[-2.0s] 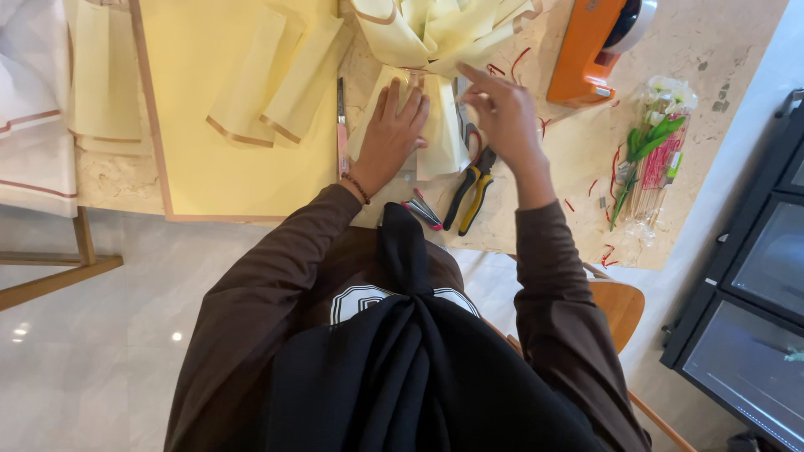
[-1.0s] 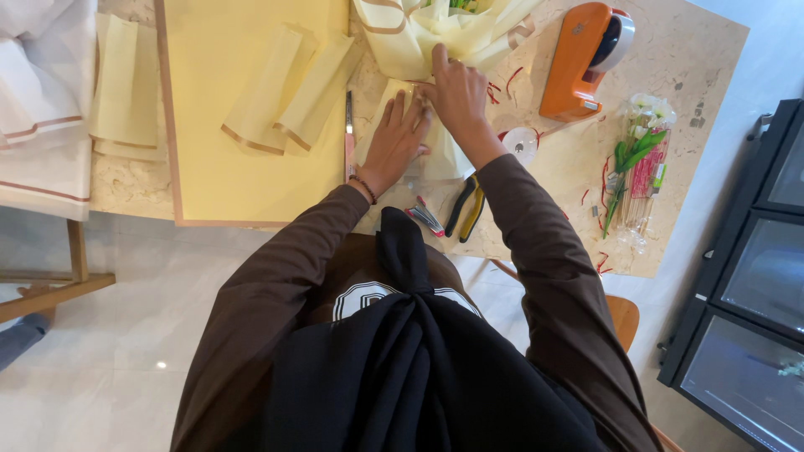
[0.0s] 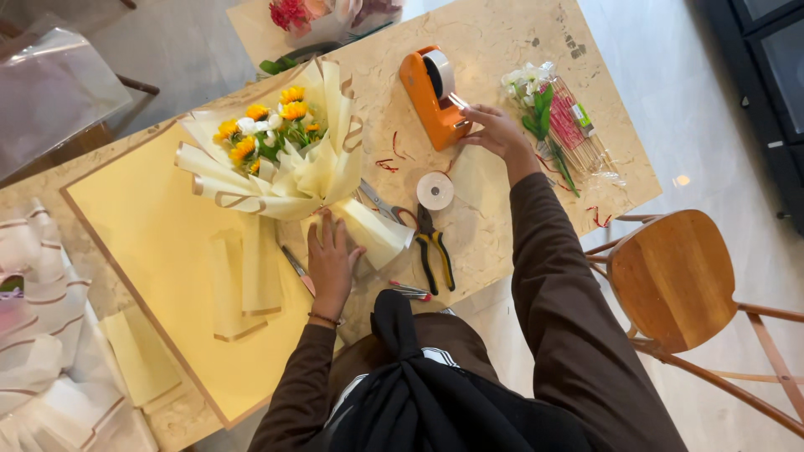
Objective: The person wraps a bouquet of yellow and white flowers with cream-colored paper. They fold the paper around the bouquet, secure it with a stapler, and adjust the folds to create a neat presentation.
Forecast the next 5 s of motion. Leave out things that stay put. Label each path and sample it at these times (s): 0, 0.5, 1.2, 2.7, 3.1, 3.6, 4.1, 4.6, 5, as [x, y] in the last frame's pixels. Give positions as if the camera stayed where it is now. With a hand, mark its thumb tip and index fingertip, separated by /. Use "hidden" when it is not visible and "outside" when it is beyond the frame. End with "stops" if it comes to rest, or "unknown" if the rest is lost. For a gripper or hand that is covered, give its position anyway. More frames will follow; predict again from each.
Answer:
yellow and white bouquet in cream wrap: [295, 169] [295, 169] [295, 169] [295, 169] [298, 177] [300, 187] [304, 186] [301, 193] [310, 209]
left hand: [367, 255]/[343, 224] [366, 258]/[341, 227] [363, 245]/[341, 226] [361, 244]/[341, 231] [317, 214]/[289, 221] [324, 219]/[308, 213] [324, 230]/[323, 233] [326, 219]/[319, 219] [339, 230]/[320, 225]
right hand: [457, 107]/[457, 110] [470, 150]/[469, 146] [361, 196]/[359, 193] [348, 203]/[357, 201] [352, 199]/[357, 196] [351, 207]/[355, 209] [354, 204]/[337, 226] [381, 214]/[371, 209] [354, 221]/[345, 216]

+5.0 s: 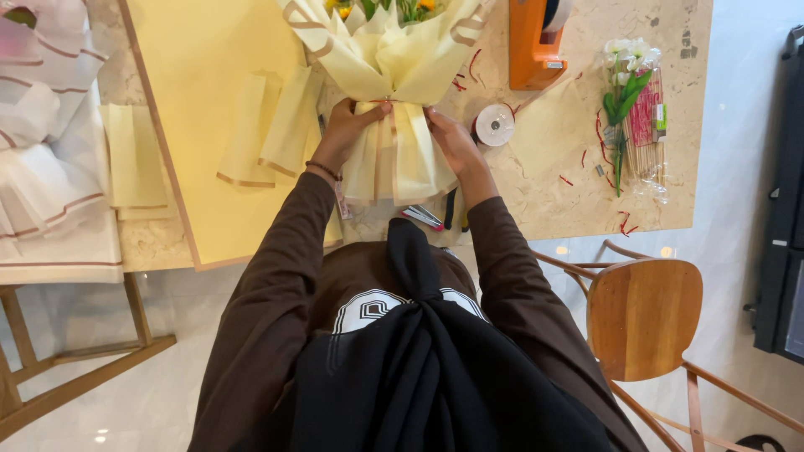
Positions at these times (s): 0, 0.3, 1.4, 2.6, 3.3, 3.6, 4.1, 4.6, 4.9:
pleated cream paper piece: [291, 121] [291, 121] [291, 121] [291, 121] [291, 121] [291, 121] [295, 133] [239, 186] [222, 181]
left hand: [405, 103]/[380, 97] [392, 100]/[365, 98] [399, 202]/[413, 160] [397, 200]/[411, 160] [246, 216]/[235, 192] [278, 150]/[249, 126] [296, 177]/[270, 137] [207, 167]/[215, 150] [217, 164]/[212, 144]
right hand: [420, 105]/[407, 101] [438, 121]/[437, 114] [446, 180]/[441, 156] [448, 213]/[458, 183] [410, 172]/[405, 162] [323, 198]/[313, 187] [292, 156]/[324, 128] [245, 192]/[250, 152] [233, 183]/[256, 136]

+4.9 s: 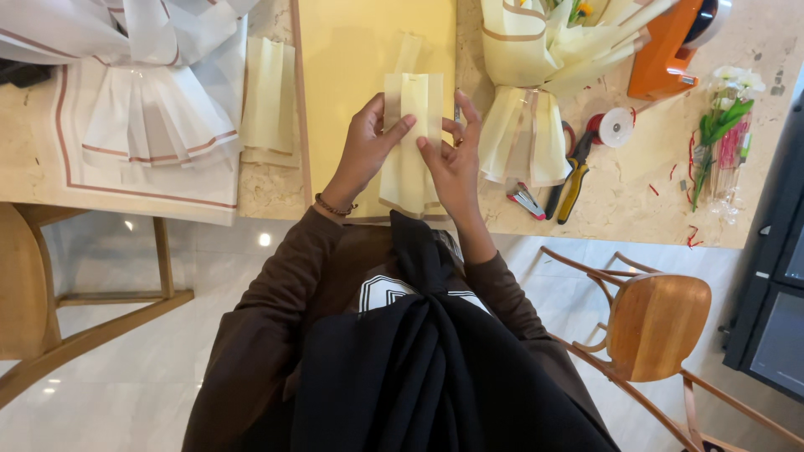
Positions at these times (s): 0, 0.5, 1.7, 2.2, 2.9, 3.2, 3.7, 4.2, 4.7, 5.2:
pleated cream paper piece: [411, 141] [421, 153] [402, 147] stops
pleated cream paper piece: [406, 60] [406, 60] [389, 94] [396, 121] [414, 137] [415, 142] [417, 157] [443, 158] [477, 171] [495, 128]
left hand: [416, 123]/[410, 101] [429, 142]/[430, 123] [359, 158]/[387, 128] [383, 120]/[370, 81] [413, 123]/[379, 70] [423, 136]/[427, 110] [429, 150]/[424, 131] [460, 147]/[465, 131] [505, 133]/[493, 119] [524, 74]/[503, 68]
right hand: [428, 144]/[468, 101] [437, 142]/[433, 133] [411, 97]/[420, 79] [405, 127]/[424, 93] [416, 144]/[469, 97] [429, 135]/[437, 115] [431, 146]/[441, 130] [458, 152]/[471, 133] [501, 143]/[509, 136] [525, 87]/[524, 86]

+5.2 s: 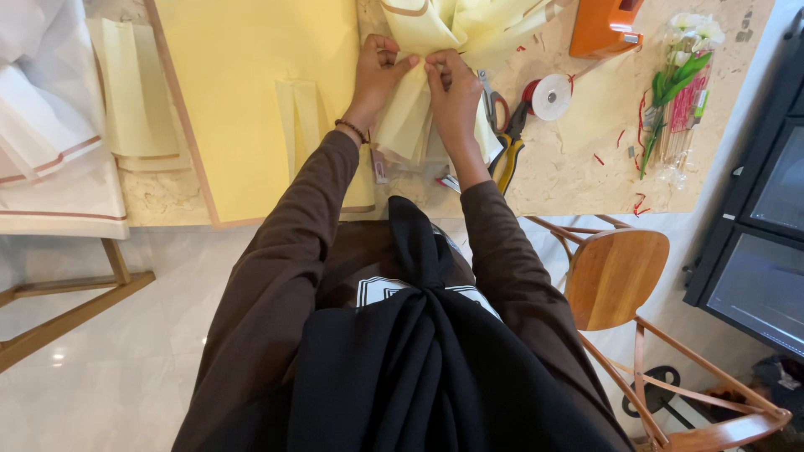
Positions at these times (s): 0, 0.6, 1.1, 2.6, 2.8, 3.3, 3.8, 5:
pleated cream paper piece: [407, 113] [399, 129] [407, 170] [417, 207] [396, 199] [406, 128] [405, 116] [388, 114]
left hand: [427, 51]/[403, 45] [406, 90]/[377, 85] [420, 160]/[364, 121] [424, 181]/[429, 180] [421, 160]/[409, 149] [423, 86]/[407, 78] [425, 61]/[397, 49] [458, 166]/[433, 119]
right hand: [429, 68]/[428, 66] [424, 108]/[430, 94] [431, 152]/[457, 153] [444, 183]/[448, 180] [426, 162]/[436, 159] [434, 97]/[435, 94] [431, 75]/[435, 75] [489, 151]/[484, 129]

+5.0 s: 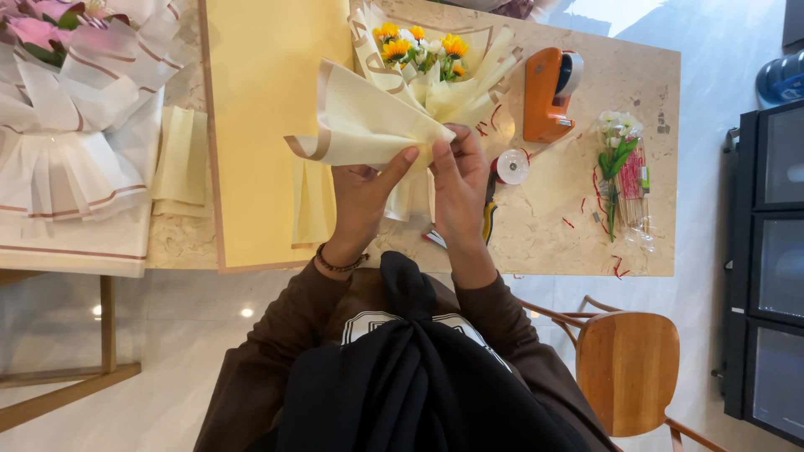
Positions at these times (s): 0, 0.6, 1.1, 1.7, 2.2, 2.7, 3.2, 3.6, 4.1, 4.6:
pleated cream paper piece: [367, 123] [379, 123] [378, 111] [406, 101] [397, 94] [377, 90] [425, 103] [433, 131] [417, 138] [232, 171]
small pink and silver stapler: [435, 237] [435, 237] [435, 237] hidden hidden [437, 235] [459, 199] [442, 199] [435, 197] [425, 235]
left hand: [418, 159]/[399, 129] [422, 162]/[410, 144] [422, 161]/[411, 146] [392, 153]/[383, 157] [425, 150]/[410, 129] [399, 135]/[389, 128] [439, 158]/[425, 154] [439, 181]/[427, 170] [422, 177]/[411, 172] [261, 169]/[263, 173]
right hand: [440, 147]/[438, 138] [451, 143]/[443, 160] [428, 148]/[425, 152] [451, 137]/[445, 117] [438, 143]/[436, 140] [421, 249]/[439, 232] [456, 222]/[460, 194] [442, 214]/[441, 185] [431, 198]/[430, 186] [425, 259]/[428, 237]

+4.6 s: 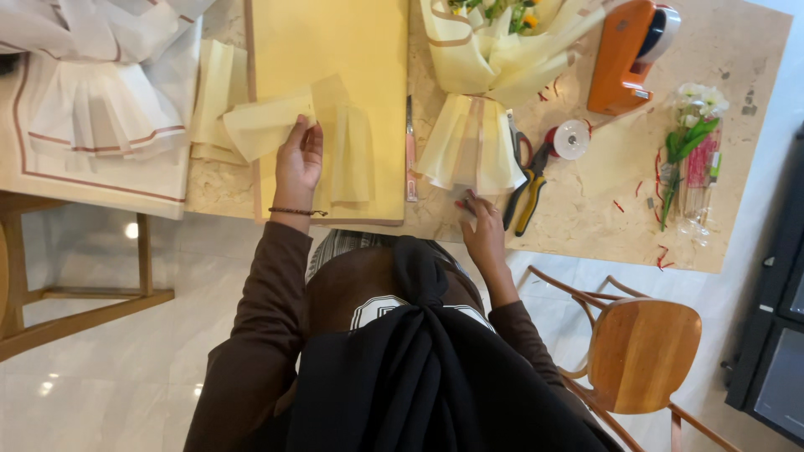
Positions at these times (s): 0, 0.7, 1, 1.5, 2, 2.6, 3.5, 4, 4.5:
pleated cream paper piece: [349, 153] [349, 148] [359, 155] [356, 155] [350, 159] [344, 138] [355, 130] [347, 141] [339, 141]
pleated cream paper piece: [279, 119] [246, 139] stops
left hand: [304, 117]/[306, 121] [344, 145]/[353, 134] [341, 139]/[330, 121] [361, 151]/[350, 124] [358, 169]/[360, 137] [350, 151]/[353, 114] [353, 138]/[362, 98] [361, 144]/[363, 112] [356, 143]/[356, 123]
right hand: [463, 228]/[469, 205] [334, 146]/[367, 124] [360, 148]/[372, 132] [382, 150]/[391, 126] [363, 161]/[369, 146] [349, 180]/[362, 152] [365, 201]/[365, 181] [373, 143]/[381, 123] [367, 141]/[376, 123]

